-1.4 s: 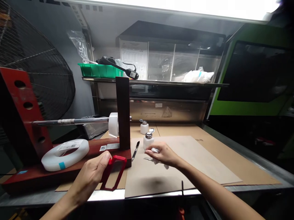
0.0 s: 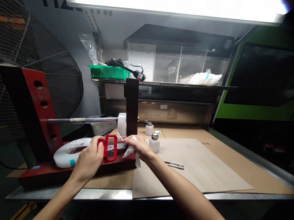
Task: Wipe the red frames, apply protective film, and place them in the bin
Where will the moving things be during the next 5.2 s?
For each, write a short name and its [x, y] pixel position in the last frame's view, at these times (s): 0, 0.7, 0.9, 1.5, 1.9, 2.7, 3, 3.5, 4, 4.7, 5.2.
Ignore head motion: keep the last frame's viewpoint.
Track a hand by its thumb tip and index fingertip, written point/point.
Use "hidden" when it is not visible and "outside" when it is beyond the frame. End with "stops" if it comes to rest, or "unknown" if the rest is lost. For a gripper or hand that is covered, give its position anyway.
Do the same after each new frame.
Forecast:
red plastic frame with clear window: [109, 149] [120, 150] [121, 150] [120, 150] [120, 149] [120, 151] [118, 151] [117, 151] [117, 152] [114, 156] [108, 206]
white wiping cloth: [132, 150] [138, 173] [138, 173] [139, 172] [140, 170] hidden hidden [171, 159] hidden hidden [169, 171]
slim silver utility knife: [171, 164] [171, 164] [171, 164] [171, 164] [171, 164] [171, 164] [171, 164] [167, 160] [140, 135] [141, 139] [160, 169]
left hand: [103, 142]/[104, 140] [122, 143]/[117, 143] [123, 143]/[116, 143] [124, 144]/[115, 142] [124, 143]/[115, 141] [114, 140]/[114, 144] [112, 139]/[114, 142] [122, 140]/[113, 146] [124, 140]/[112, 147] [122, 143]/[109, 151] [115, 183]/[118, 192]
right hand: [123, 139]/[126, 143] [125, 163]/[129, 166] [126, 163]/[129, 166] [128, 161]/[131, 165] [127, 161]/[123, 159] [129, 159]/[120, 141] [154, 151]/[150, 150] [168, 164]/[168, 161] [141, 136]/[140, 138] [148, 141]/[143, 143] [159, 175]/[157, 174]

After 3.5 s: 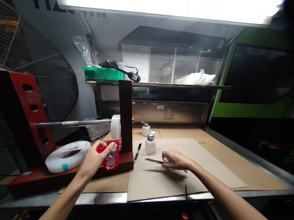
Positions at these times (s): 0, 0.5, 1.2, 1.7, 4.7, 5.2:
red plastic frame with clear window: [110, 154] [109, 155] [107, 159] [99, 211] hidden hidden
white wiping cloth: [166, 159] hidden hidden [164, 171] hidden outside
slim silver utility knife: [159, 161] [128, 137] [133, 141] [153, 170] hidden hidden
left hand: [115, 143]/[106, 149] [117, 142]/[104, 150] [115, 146]/[102, 154] [107, 187]/[111, 195] unknown
right hand: [163, 164]/[163, 161] [134, 137]/[134, 140] [142, 143]/[138, 145] [153, 176]/[151, 176] unknown

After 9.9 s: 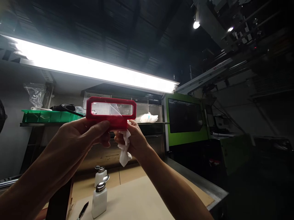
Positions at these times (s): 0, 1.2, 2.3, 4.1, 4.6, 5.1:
red plastic frame with clear window: [111, 112] [109, 120] [106, 142] hidden outside [101, 180]
white wiping cloth: [125, 149] [127, 151] [121, 168] hidden outside outside
left hand: [113, 122]/[113, 123] [110, 127]/[113, 123] [101, 153]/[106, 152] unknown
right hand: [118, 121]/[124, 130] [117, 128]/[121, 134] [114, 150]/[114, 154] unknown

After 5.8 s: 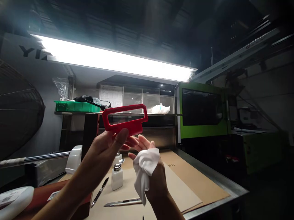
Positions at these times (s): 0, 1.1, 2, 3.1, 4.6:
red plastic frame with clear window: [125, 119] [120, 151] [111, 168] hidden hidden
white wiping cloth: [145, 170] [120, 197] outside [123, 165] [125, 155]
left hand: [129, 130]/[135, 135] [122, 162]/[120, 165] [112, 177]/[112, 176] unknown
right hand: [152, 140]/[138, 137] [127, 176]/[126, 185] outside [124, 169]/[122, 170] [125, 159]/[122, 159]

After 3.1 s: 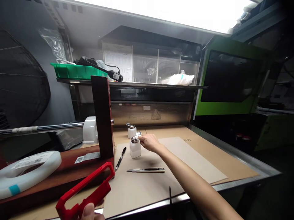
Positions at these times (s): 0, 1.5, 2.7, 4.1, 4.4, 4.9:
white wiping cloth: [139, 137] [142, 128] hidden hidden hidden hidden
right hand: [141, 141]/[139, 142] [143, 132]/[139, 132] unknown

